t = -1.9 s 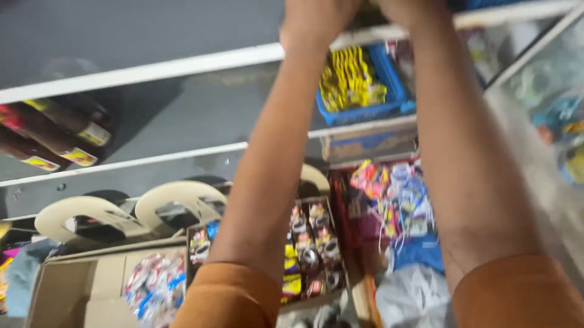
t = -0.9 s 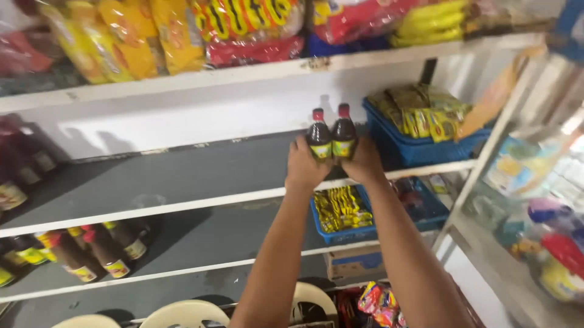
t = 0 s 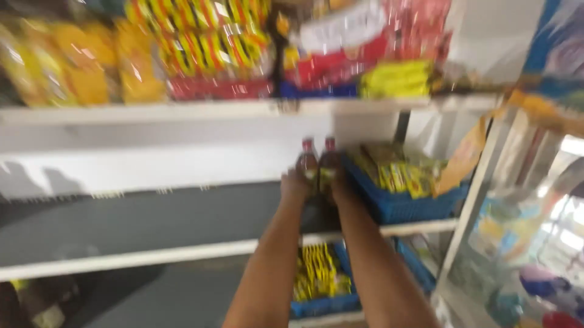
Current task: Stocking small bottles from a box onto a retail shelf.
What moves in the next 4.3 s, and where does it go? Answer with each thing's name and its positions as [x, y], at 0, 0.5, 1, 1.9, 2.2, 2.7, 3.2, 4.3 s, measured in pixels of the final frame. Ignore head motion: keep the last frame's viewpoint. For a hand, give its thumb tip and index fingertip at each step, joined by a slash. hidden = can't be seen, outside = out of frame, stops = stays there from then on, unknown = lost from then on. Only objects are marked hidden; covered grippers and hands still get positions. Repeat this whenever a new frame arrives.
small dark bottle with red cap and yellow label: [308, 165] [315, 158] [314, 161] [314, 156] [317, 157] [314, 156] [311, 166] hidden
left hand: [311, 183]/[301, 165] [317, 173]/[303, 167] [319, 180]/[301, 169] [319, 179]/[301, 165] [322, 176]/[306, 164] [322, 184]/[303, 167] [226, 297]/[210, 268] outside
right hand: [340, 172]/[344, 160] [331, 184]/[342, 173] [327, 181]/[341, 170] [336, 183]/[346, 165] [337, 180]/[349, 161] [332, 183]/[349, 163] [312, 202]/[327, 197] outside

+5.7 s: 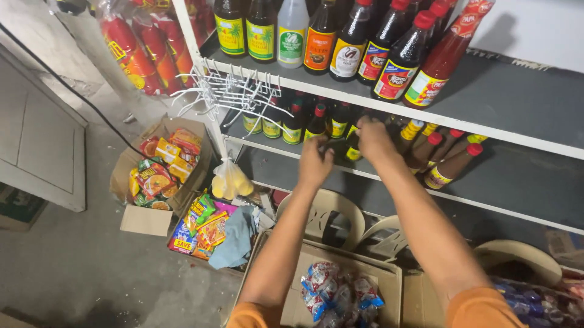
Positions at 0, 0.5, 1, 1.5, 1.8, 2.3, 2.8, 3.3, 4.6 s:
small dark bottle with red cap and yellow label: [316, 125] [315, 124] [328, 142] [321, 152] [337, 195] [436, 274] outside outside outside
small dark bottle with red cap and yellow label: [355, 144] [346, 139] [344, 141] [349, 151] [376, 190] [457, 269] outside outside outside
left hand: [330, 150]/[324, 138] [324, 123]/[309, 105] [331, 143]/[321, 121] [330, 159]/[312, 136] [348, 202]/[337, 177] [456, 291]/[435, 267] outside/[557, 315] outside outside
right hand: [361, 131]/[363, 124] [340, 135]/[354, 115] [333, 151]/[355, 132] [334, 160]/[358, 142] [361, 204]/[389, 186] [458, 299]/[481, 277] outside outside outside

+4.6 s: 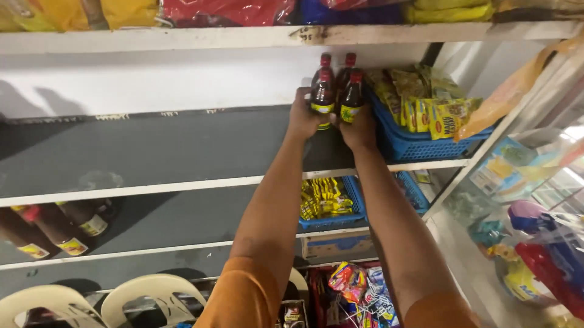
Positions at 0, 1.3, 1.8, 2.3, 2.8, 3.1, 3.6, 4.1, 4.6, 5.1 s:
small dark bottle with red cap and yellow label: [323, 100] [328, 97] [331, 95] [331, 95] [329, 95] [328, 97] [330, 96] [329, 99] [332, 110] hidden
left hand: [330, 117]/[309, 94] [331, 123]/[315, 100] [335, 124]/[315, 101] [334, 125]/[314, 99] [333, 124]/[314, 98] [333, 126]/[314, 101] [334, 126]/[314, 101] [334, 130]/[312, 101] [283, 209]/[267, 192] outside
right hand: [330, 119]/[356, 100] [339, 119]/[357, 103] [342, 119]/[367, 99] [342, 118]/[368, 101] [341, 118]/[367, 98] [340, 119]/[364, 100] [341, 119]/[364, 100] [340, 119]/[357, 99] [281, 189]/[295, 163] [116, 321]/[126, 295]

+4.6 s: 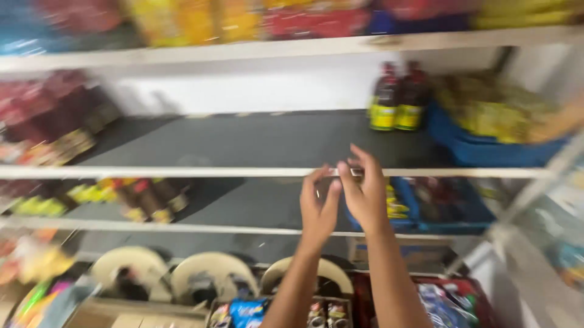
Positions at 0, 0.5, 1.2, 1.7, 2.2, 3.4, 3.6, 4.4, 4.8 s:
small dark bottle with red cap and yellow label: hidden [36, 197] [36, 197] [36, 197] [36, 197] [12, 204] [4, 221] [92, 260] [124, 266]
small dark bottle with red cap and yellow label: hidden [53, 195] [53, 195] [53, 195] [53, 195] [63, 200] [58, 211] [124, 256] [167, 265]
left hand: [338, 183]/[326, 169] [177, 282]/[171, 278] [73, 302]/[66, 293] [25, 277]/[19, 270] [4, 206]/[4, 199] [30, 212]/[12, 199] [17, 222]/[2, 205] [101, 264]/[101, 246] [126, 282]/[131, 252]
right hand: [337, 168]/[350, 148] [205, 257]/[211, 241] [110, 270]/[120, 255] [83, 265]/[96, 249] [26, 214]/[48, 198] [52, 211]/[69, 191] [43, 223]/[66, 208] [110, 269]/[133, 252] [154, 282]/[178, 264]

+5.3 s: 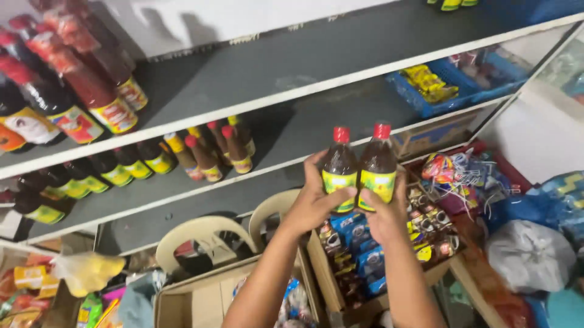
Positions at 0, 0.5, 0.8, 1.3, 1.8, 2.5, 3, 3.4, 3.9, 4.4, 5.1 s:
small dark bottle with red cap and yellow label: [340, 172] [463, 47] outside outside outside outside outside outside outside outside outside
small dark bottle with red cap and yellow label: [377, 169] [502, 42] outside outside outside outside outside outside outside outside outside
left hand: [351, 190]/[327, 152] [476, 66]/[440, 35] [507, 2]/outside outside [477, 3]/outside [459, 8]/outside [466, 6]/outside [465, 9]/outside [468, 4]/outside [459, 11]/outside [501, 30]/[498, 12]
right hand: [364, 192]/[385, 164] [479, 71]/[503, 48] outside [473, 8]/outside [468, 2]/outside [471, 5]/outside [478, 3]/outside [478, 1]/outside outside outside [511, 37]/[515, 25]

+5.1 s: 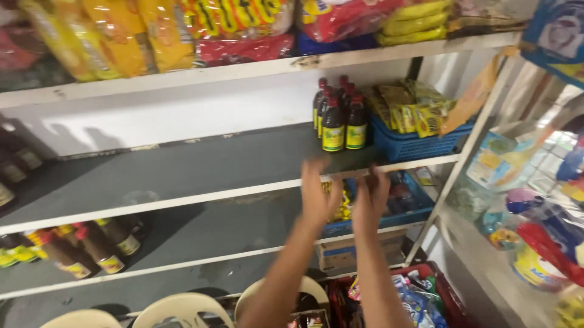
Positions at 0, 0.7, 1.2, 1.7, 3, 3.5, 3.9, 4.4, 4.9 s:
left hand: [336, 175]/[326, 160] outside/[134, 310] outside outside outside outside outside outside outside
right hand: [360, 179]/[371, 167] [195, 291]/[193, 269] outside outside outside outside outside outside outside

